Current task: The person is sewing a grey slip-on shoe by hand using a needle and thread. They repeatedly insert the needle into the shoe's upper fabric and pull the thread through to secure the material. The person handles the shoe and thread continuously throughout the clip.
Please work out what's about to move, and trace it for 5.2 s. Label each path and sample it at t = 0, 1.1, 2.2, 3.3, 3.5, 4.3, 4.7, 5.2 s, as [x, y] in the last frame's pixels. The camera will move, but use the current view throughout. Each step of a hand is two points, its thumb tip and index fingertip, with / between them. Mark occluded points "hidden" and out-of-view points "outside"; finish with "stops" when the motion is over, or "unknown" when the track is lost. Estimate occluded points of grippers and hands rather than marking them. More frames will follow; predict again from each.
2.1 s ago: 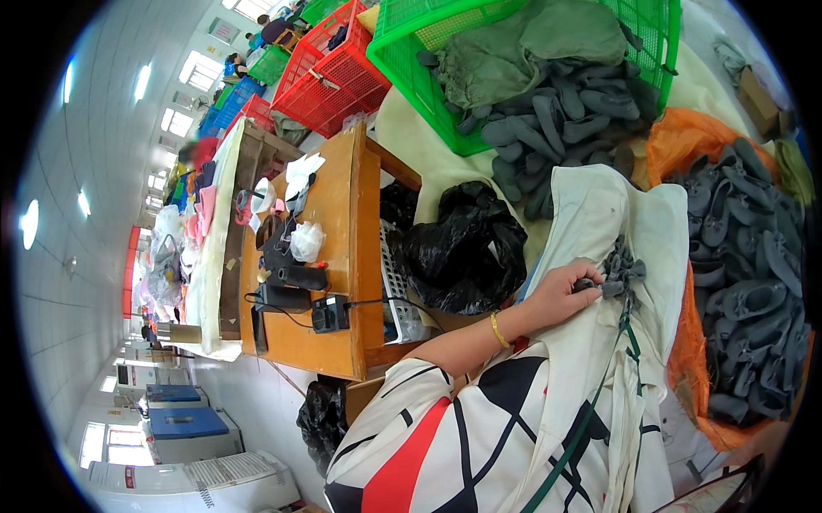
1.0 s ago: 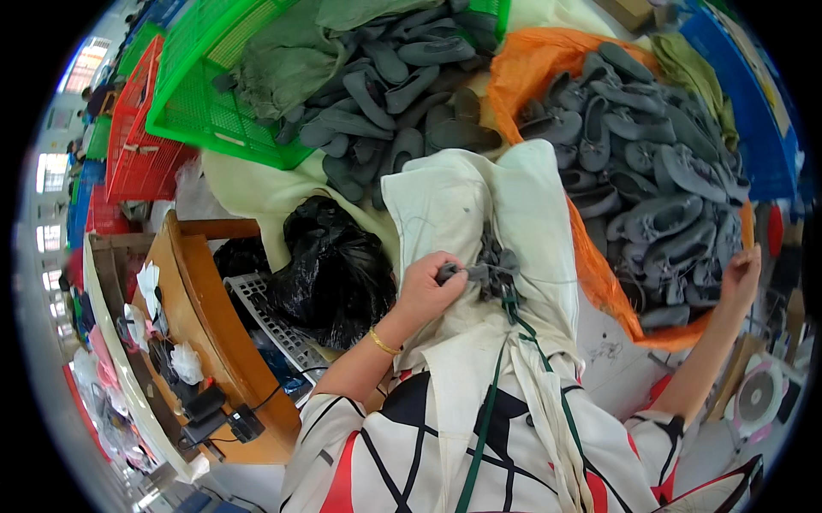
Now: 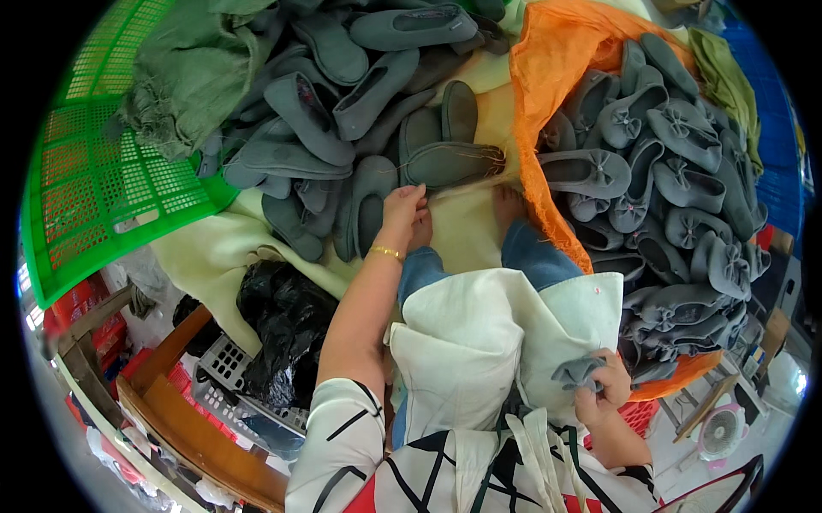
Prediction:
grey slip-on shoe: [452, 164] [425, 431] [438, 435] [433, 429] [436, 439] [432, 438] [426, 440] [440, 449]
grey fabric bow: [581, 373] [577, 346] [443, 439] [447, 434] [451, 441] [443, 438] [447, 435] [464, 440]
sewing needle with thread: hidden hidden [495, 430] [472, 437] [468, 432] [464, 427] [459, 450] [472, 436]
left hand: [421, 184]/[421, 189] [456, 441]/[430, 431] [441, 426]/[439, 404] [446, 430]/[435, 399] [454, 437]/[444, 409] [462, 430]/[456, 410] [459, 429]/[465, 417] [466, 432]/[475, 431]
right hand: [573, 387]/[582, 372] [579, 369]/[577, 361] [499, 443]/[497, 435] [483, 443]/[478, 433] [480, 441]/[477, 430] [474, 428]/[476, 421] [468, 441]/[471, 438] [488, 429]/[489, 428]

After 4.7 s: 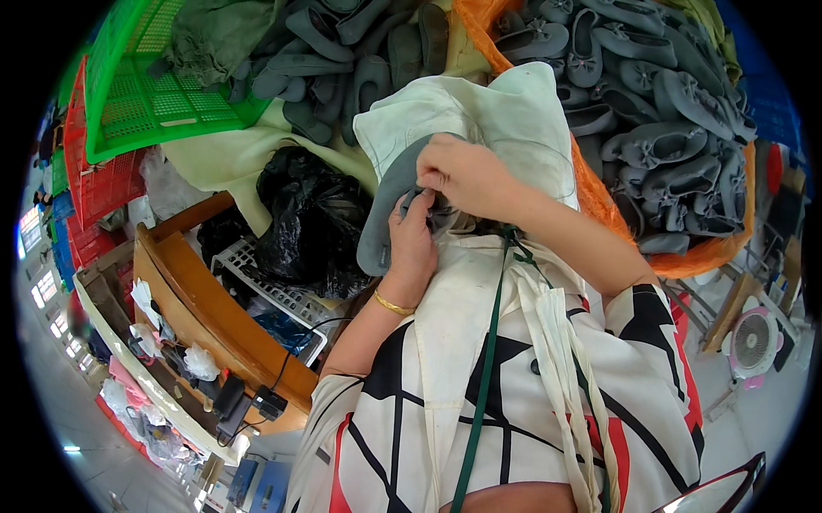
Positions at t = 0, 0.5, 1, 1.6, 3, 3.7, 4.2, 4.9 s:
grey slip-on shoe: [393, 195] [401, 192] [398, 195] [452, 137] [477, 181] [473, 177] stops
grey fabric bow: [416, 201] [432, 202] [434, 209] [449, 161] [465, 199] [460, 206] [462, 207] [481, 217]
sewing needle with thread: [419, 186] [434, 183] [435, 184] [711, 116] [716, 225] [474, 219] [471, 218] [481, 227]
left hand: [426, 189]/[433, 182] [432, 189]/[441, 189] [430, 198]/[439, 197] [472, 176]/[455, 168] [472, 214]/[466, 211] [449, 209]/[461, 213] [449, 209]/[462, 213] [469, 227]/[471, 217]
right hand: [425, 171]/[427, 168] [448, 173]/[449, 172] [443, 179]/[449, 175] [733, 126]/[731, 138] [732, 229]/[728, 230] [492, 228]/[484, 219] [489, 227]/[481, 219] [491, 234]/[487, 235]

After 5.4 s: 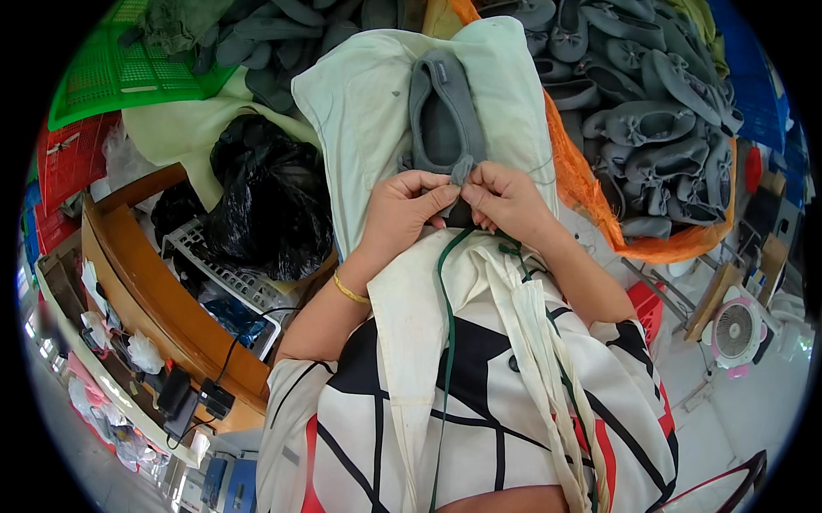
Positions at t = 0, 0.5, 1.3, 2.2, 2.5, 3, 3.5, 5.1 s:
grey slip-on shoe: [444, 128] [445, 127] [443, 153] [443, 171] [448, 171] [450, 168] [442, 164] [441, 162]
grey fabric bow: [460, 180] [464, 176] [465, 201] [456, 225] stops
sewing needle with thread: [460, 191] [456, 181] [449, 172] [572, 185] [733, 204] [720, 176] [454, 210] [444, 213]
left hand: [450, 189]/[452, 183] [457, 193]/[459, 189] [458, 206]/[456, 195] [444, 231]/[445, 217] [444, 238]/[446, 229] [448, 228]/[450, 218] [438, 237]/[449, 226] [441, 233]/[448, 223]
right hand: [464, 190]/[466, 198] [456, 181]/[458, 164] [449, 184]/[465, 184] [607, 165]/[590, 173] [764, 204]/[761, 222] [740, 186]/[733, 174] [474, 214]/[463, 209] [456, 212]/[453, 208]

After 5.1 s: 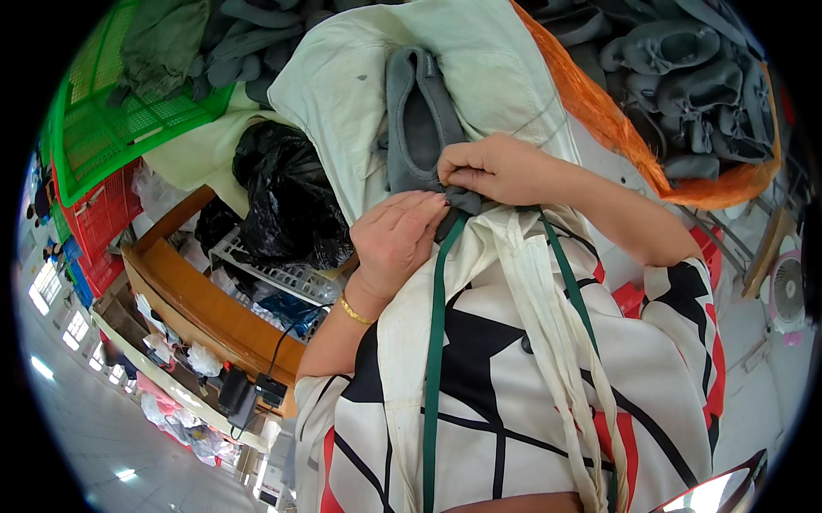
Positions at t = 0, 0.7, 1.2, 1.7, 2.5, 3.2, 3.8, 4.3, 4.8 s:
grey fabric bow: [456, 200] [454, 202] [446, 193] [447, 191] [440, 192] [437, 194] [434, 193] [429, 197] [434, 201]
sewing needle with thread: [443, 185] [418, 184] [502, 26] [477, 96] [444, 189] [440, 190] [438, 186] [436, 184] [423, 180]
left hand: [441, 208]/[441, 198] [436, 215]/[440, 198] [434, 202]/[432, 191] [438, 199]/[431, 189] [431, 200]/[423, 194] [432, 200]/[425, 197] [432, 198]/[426, 195] [424, 208]/[422, 191] [427, 211]/[429, 191]
right hand: [454, 182]/[453, 177] [426, 183]/[429, 177] [507, 14]/[498, 35] unknown

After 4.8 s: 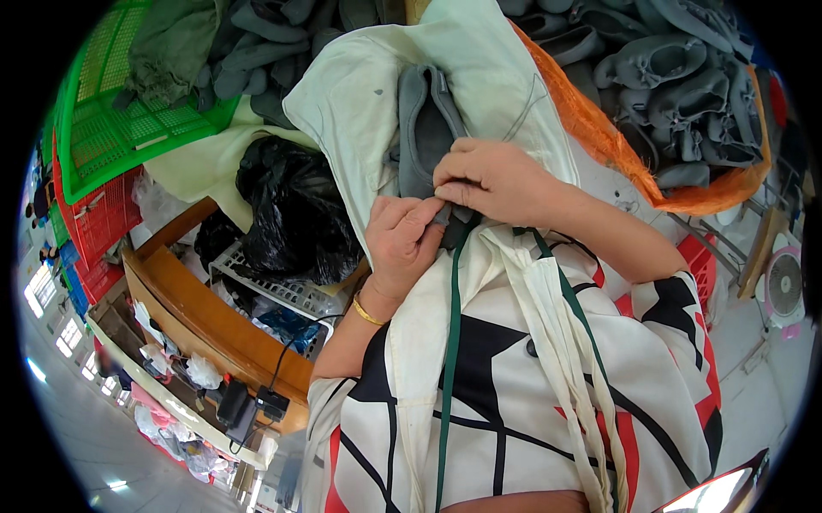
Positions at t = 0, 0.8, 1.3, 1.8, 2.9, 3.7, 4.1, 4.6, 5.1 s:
grey slip-on shoe: [428, 144] [422, 142] [429, 162] [444, 150] [430, 153] [401, 150] [363, 176] [377, 147] [378, 152]
grey fabric bow: [444, 212] [444, 214] [449, 198] [452, 198] [451, 194] [404, 179] [324, 177] [341, 117] [353, 130]
sewing needle with thread: [435, 191] [426, 190] [432, 68] hidden [429, 122] [476, 140] [542, 131] [385, 73] [364, 123]
left hand: [437, 222]/[441, 202] [433, 221]/[440, 202] [433, 213]/[436, 193] [437, 210]/[438, 193] [444, 204]/[435, 196] [366, 197]/[348, 166] [306, 138]/[326, 112] [324, 127]/[316, 143] [360, 142]/[342, 140]
right hand: [449, 188]/[453, 182] [436, 192]/[450, 185] [441, 71]/[437, 97] unknown

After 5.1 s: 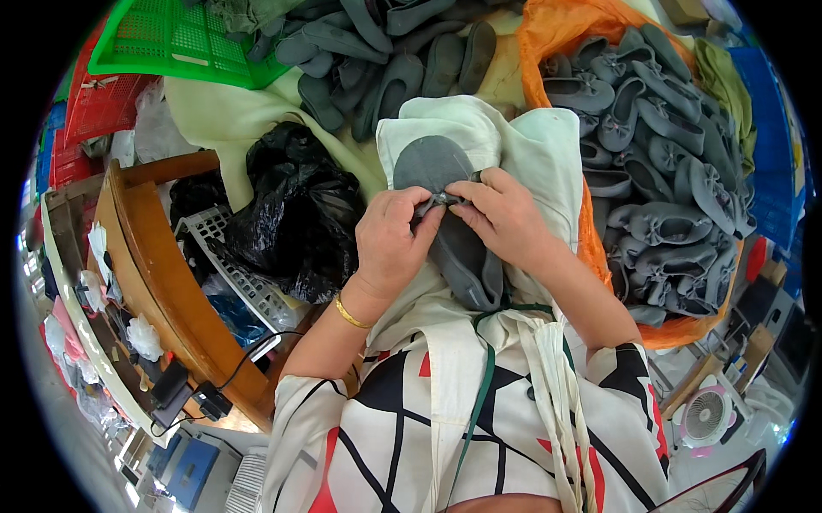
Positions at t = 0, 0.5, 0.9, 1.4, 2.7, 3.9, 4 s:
grey fabric bow: [439, 199] [443, 199] [436, 190] [436, 192] [421, 193] stops
sewing needle with thread: [452, 199] [465, 218] [489, 164] [496, 208] [444, 201] [440, 194] [438, 194]
left hand: [438, 212]/[426, 202] [433, 198]/[418, 198] [424, 185]/[419, 192] [423, 191]/[412, 193] [424, 186]/[418, 188] [426, 182]/[426, 188] [426, 180]/[428, 189]
right hand: [461, 210]/[460, 194] [464, 229]/[474, 217] [529, 136]/[516, 156] [547, 184]/[536, 213] [458, 216]/[457, 206] [457, 203]/[454, 197] [457, 202]/[454, 198]

